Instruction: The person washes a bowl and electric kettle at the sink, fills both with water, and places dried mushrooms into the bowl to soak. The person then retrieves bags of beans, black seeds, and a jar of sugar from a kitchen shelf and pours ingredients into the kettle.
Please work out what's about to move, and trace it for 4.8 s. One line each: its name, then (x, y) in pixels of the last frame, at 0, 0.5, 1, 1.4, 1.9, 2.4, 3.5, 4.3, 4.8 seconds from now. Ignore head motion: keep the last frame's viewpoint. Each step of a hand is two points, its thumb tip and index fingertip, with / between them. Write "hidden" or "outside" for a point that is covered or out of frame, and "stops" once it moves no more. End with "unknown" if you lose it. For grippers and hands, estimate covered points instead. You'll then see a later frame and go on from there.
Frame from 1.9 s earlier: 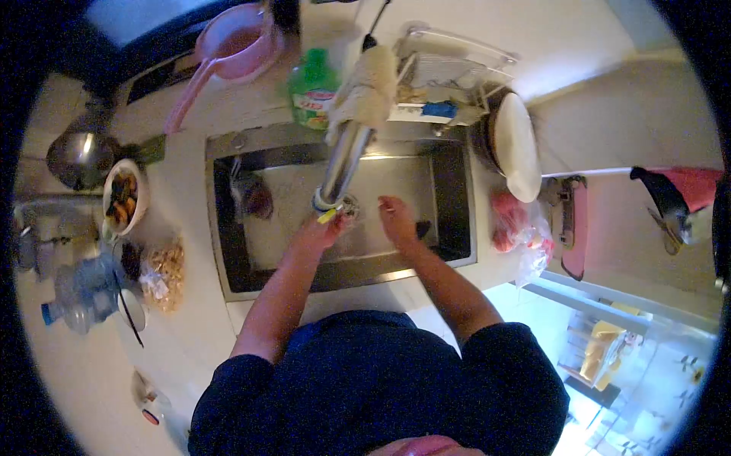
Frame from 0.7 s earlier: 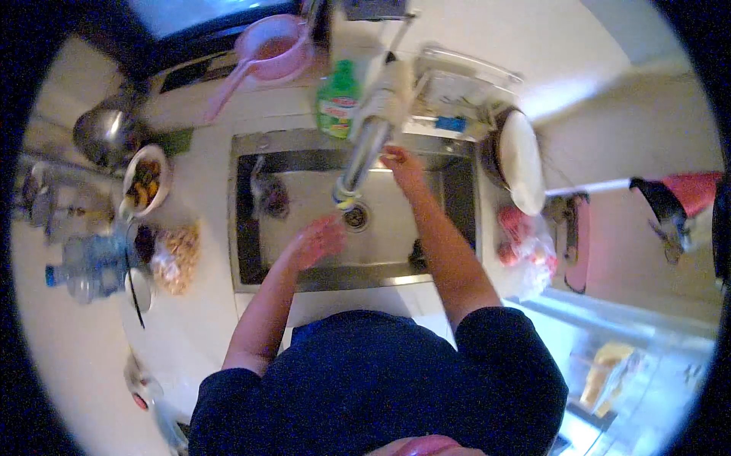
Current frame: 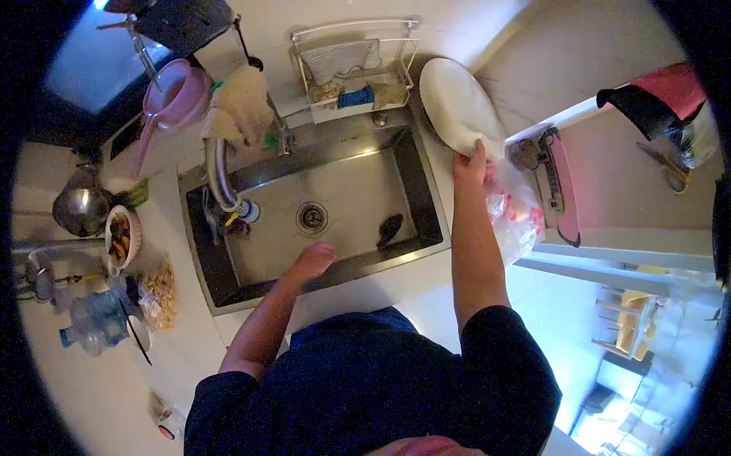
white plastic basin stack: (459, 108) (461, 108) (469, 114) (454, 120) (450, 136) stops
stainless steel bowl: hidden hidden (429, 131) (360, 211) (309, 227) (294, 229) (301, 240) stops
left hand: (334, 258)/(332, 252) (389, 174)/(387, 173) (421, 141)/(420, 141) (332, 232)/(333, 228) (287, 261)/(287, 262) (274, 263)/(281, 264) (273, 261)/(281, 266) (244, 293)/(240, 286) (143, 304)/(143, 304)
right hand: (481, 140)/(475, 136) (482, 139)/(479, 139) (488, 149)/(482, 146) (472, 150)/(469, 149) (449, 167)/(450, 162) (392, 191)/(390, 187) (301, 216)/(305, 220) (338, 236)/(342, 231) (326, 251)/(326, 249)

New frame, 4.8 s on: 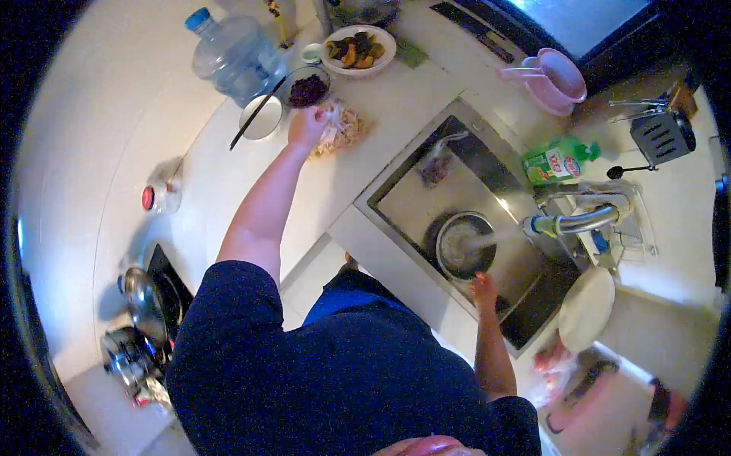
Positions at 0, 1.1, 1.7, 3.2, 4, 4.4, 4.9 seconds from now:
clear plastic bag of dried mushrooms: (337, 129) (325, 185) (328, 211) (320, 198) (319, 205) (322, 204) (315, 217)
left hand: (324, 118)/(321, 116) (319, 195)/(325, 184) (317, 192)/(320, 182) (297, 171)/(302, 175) (301, 203)/(306, 188) (305, 188)/(311, 177) (310, 196)/(312, 191)
right hand: (474, 277)/(473, 274) (326, 195)/(329, 188) (331, 190)/(334, 187) (331, 182)/(329, 171) (327, 190)/(326, 193) (328, 188)/(336, 181) (324, 207)/(328, 200)

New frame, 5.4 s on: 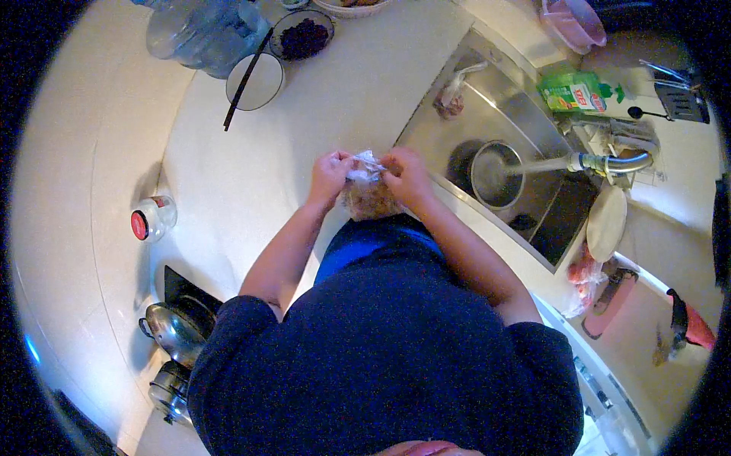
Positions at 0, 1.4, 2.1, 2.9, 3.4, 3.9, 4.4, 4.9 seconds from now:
clear plastic bag of dried mushrooms: (369, 188) (356, 167) (352, 168) (340, 149) (349, 154) (392, 177) (427, 190) (437, 200)
left hand: (351, 161)/(352, 164) (341, 173)/(332, 163) (334, 160)/(336, 147) (300, 152)/(301, 135) (292, 137)/(294, 128) (319, 162)/(319, 149) (384, 172)/(371, 151) (398, 170)/(395, 168)
right hand: (382, 170)/(387, 165) (369, 165)/(367, 158) (376, 163)/(379, 162) (350, 165)/(344, 154) (375, 161)/(378, 149) (493, 184)/(491, 182) (572, 136)/(575, 133) (544, 194)/(545, 186)

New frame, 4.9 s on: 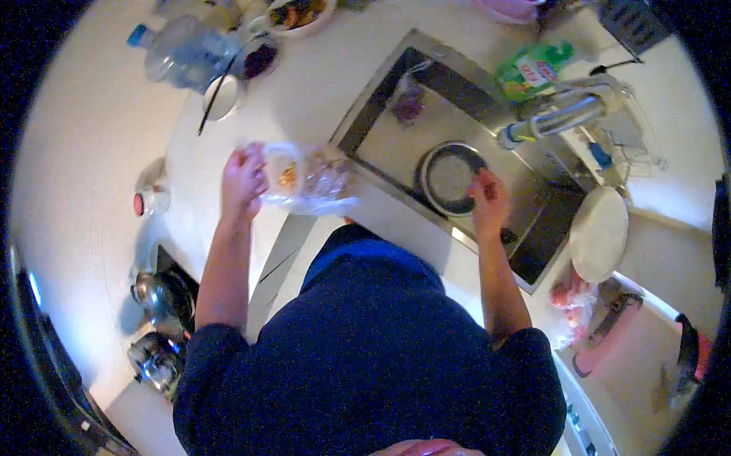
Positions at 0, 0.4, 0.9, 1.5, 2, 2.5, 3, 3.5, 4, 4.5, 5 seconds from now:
clear plastic bag of dried mushrooms: (308, 180) (295, 187) (297, 185) (316, 184) (353, 189) (348, 171) (346, 172) (342, 158) (339, 164) (298, 163) (297, 165)
handful of dried mushrooms: hidden hidden hidden hidden hidden hidden (371, 168) (394, 172) (475, 196) (455, 173) (454, 168)
left hand: (261, 152)/(263, 151) (278, 158)/(280, 160) (262, 157)/(268, 163) (289, 154)/(292, 154) (319, 159)/(328, 160) (316, 142)/(310, 141) (353, 206)/(342, 151) (341, 184)/(337, 162) (313, 174)/(306, 160) (276, 186)/(260, 161) (267, 193)/(250, 174)
right hand: (475, 182)/(477, 174) (301, 193)/(299, 180) (307, 183)/(308, 177) (309, 189)/(307, 173) (343, 184)/(345, 167) (356, 168)/(355, 156) (348, 173)/(351, 161) (393, 178)/(388, 164) (482, 196)/(473, 178) (470, 189)/(481, 183) (396, 143)/(396, 135)

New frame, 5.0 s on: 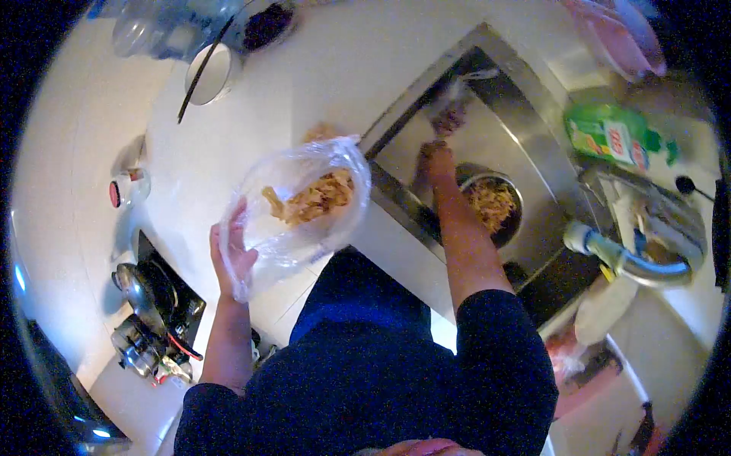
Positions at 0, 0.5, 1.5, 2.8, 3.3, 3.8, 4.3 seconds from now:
clear plastic bag of dried mushrooms: (303, 205) (305, 212) (323, 234) (225, 335) (193, 383) (225, 423) (264, 447)
handful of dried mushrooms: (489, 205) (477, 211) (488, 284) hidden hidden hidden hidden
left hand: (260, 247)/(237, 214) (262, 263)/(240, 216) (279, 242)/(269, 237) (220, 333)/(213, 332) (196, 383)/(190, 376) (230, 435)/(222, 422) (259, 438)/(258, 433)
right hand: (428, 158)/(429, 148) (481, 222)/(486, 209) (362, 259)/(366, 242) (220, 310)/(226, 298) (181, 351)/(183, 349) (194, 401)/(199, 399) (240, 444)/(248, 444)

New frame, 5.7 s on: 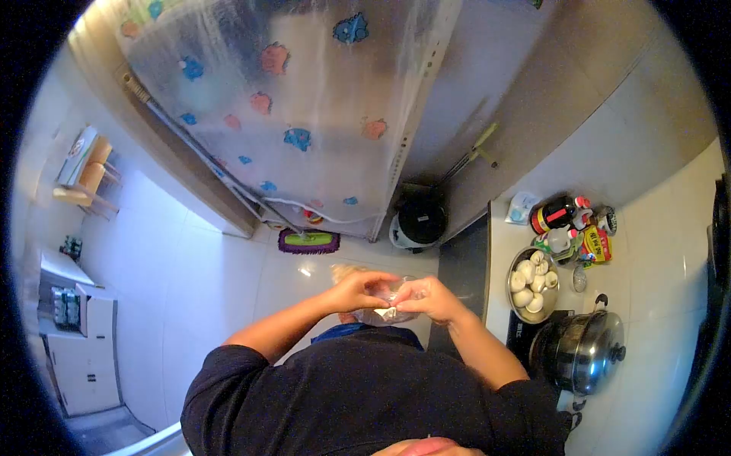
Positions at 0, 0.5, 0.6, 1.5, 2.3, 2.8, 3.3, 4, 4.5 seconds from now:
clear plastic bag of dried mushrooms: (380, 300) (413, 235) (420, 217) (479, 115) (370, 33) (370, 33) (370, 33) hidden hidden
plastic curtain with cartoon prints: (291, 108) (291, 108) (291, 108) (234, 84) (246, 97) (232, 67) (241, 47) outside hidden
white electric kettle: hidden hidden hidden (307, 58) (307, 58) (310, 63) (371, 173) outside outside
round white kettle lid: hidden hidden hidden (295, 17) (295, 17) (317, 15) (375, 141) outside outside
left hand: (389, 310)/(396, 284) (412, 209)/(415, 212) (419, 190)/(421, 190) (379, 106)/(351, 84) (320, 101)/(276, 85) (251, 84)/(230, 65) (283, 135)/(288, 105) outside outside
right hand: (396, 310)/(392, 305) (425, 204)/(426, 196) (434, 193)/(432, 183) (500, 118)/(504, 106) (482, 62)/(482, 57) (309, 43)/(315, 46) (372, 204)/(378, 204) outside outside

